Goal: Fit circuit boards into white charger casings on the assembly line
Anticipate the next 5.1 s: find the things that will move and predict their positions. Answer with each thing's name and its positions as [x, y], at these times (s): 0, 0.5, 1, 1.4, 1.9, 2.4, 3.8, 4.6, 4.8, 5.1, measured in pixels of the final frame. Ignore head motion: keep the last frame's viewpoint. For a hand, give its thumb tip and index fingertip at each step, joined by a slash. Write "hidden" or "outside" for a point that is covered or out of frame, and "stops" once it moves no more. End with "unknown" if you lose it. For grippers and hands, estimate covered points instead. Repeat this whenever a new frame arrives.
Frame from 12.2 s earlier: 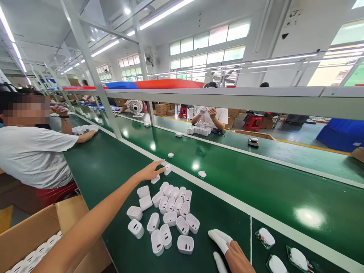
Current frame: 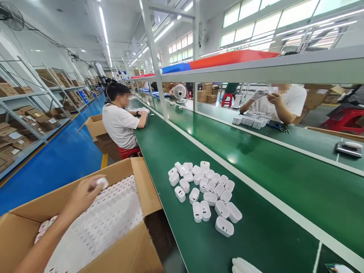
white charger casing: [102, 183] [166, 172] [185, 164] [282, 266] outside outside outside outside outside outside
left hand: [106, 183]/[106, 181] [167, 173]/[170, 167] [193, 164]/[193, 158] [289, 261]/[300, 257] outside outside outside outside outside outside

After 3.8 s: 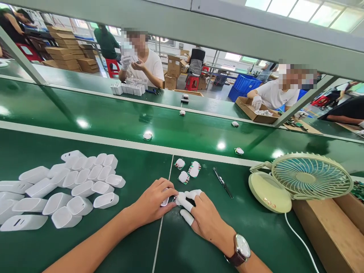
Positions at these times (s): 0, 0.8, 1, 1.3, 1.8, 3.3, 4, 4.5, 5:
white charger casing: [166, 201] [156, 197] [160, 199] [160, 203] [170, 201] [163, 194] [176, 212] [168, 150] [119, 128]
circuit board with white cap: [180, 200] [177, 198] [181, 195] [188, 194] [178, 202] [173, 200] [175, 199] hidden hidden
circuit board with white cap: [239, 151] [239, 151] [239, 151] [239, 151] [239, 151] [239, 151] [239, 151] [239, 151] [167, 138]
left hand: [174, 201]/[178, 196] [160, 202]/[171, 178] [169, 208]/[170, 181] [167, 216]/[173, 193] [176, 207]/[177, 191] [172, 206]/[174, 203] [173, 205]/[172, 209] [158, 154]/[157, 155] [168, 138]/[166, 133]
right hand: [184, 210]/[176, 195] [183, 203]/[175, 192] [188, 199]/[181, 186] [193, 198]/[188, 187] [185, 207]/[183, 191] [184, 206]/[173, 196] [183, 203]/[174, 197] [183, 203]/[179, 203] [179, 205]/[180, 207]

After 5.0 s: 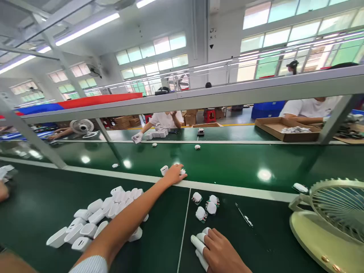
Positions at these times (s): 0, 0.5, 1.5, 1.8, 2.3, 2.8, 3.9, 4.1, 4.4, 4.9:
white charger casing: [135, 234] [135, 234] [179, 228] [179, 226] [180, 229] [179, 234] [179, 230] [179, 227] [181, 225] [184, 227]
circuit board with white cap: [182, 171] [185, 246] [187, 235] [190, 230] [182, 225] [180, 228] [180, 227] [180, 226] [181, 225] [184, 223]
left hand: [185, 172]/[183, 167] [197, 247]/[202, 224] [186, 227]/[182, 229] [180, 239]/[184, 215] [183, 241]/[185, 216] [185, 244]/[188, 222] [183, 248]/[186, 242] [184, 245]/[185, 246] [184, 243]/[185, 247] [185, 240]/[182, 243]
right hand: [197, 249]/[198, 253] [210, 237]/[201, 236] [200, 247]/[193, 239] [200, 242]/[194, 235] [199, 242]/[192, 223] [196, 244]/[191, 221] [196, 248]/[183, 234] [195, 246]/[183, 232] [195, 247]/[188, 229] [196, 246]/[193, 221]

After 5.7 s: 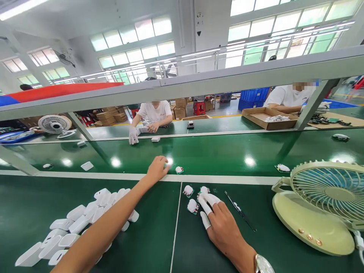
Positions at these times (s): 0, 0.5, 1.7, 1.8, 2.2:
white charger casing: [146, 183] [134, 166] stops
white charger casing: [133, 215] [133, 215] [172, 219] [172, 220] [176, 228]
circuit board with white cap: [179, 170] [179, 210] [175, 225] [175, 222] [164, 208]
left hand: [173, 164]/[172, 161] [185, 206]/[188, 189] [172, 229]/[174, 218] [170, 229]/[172, 219] [175, 234]/[177, 213]
right hand: [210, 213]/[201, 210] [203, 218]/[195, 210] [193, 239]/[181, 228] [194, 239]/[181, 228] [191, 233]/[182, 218]

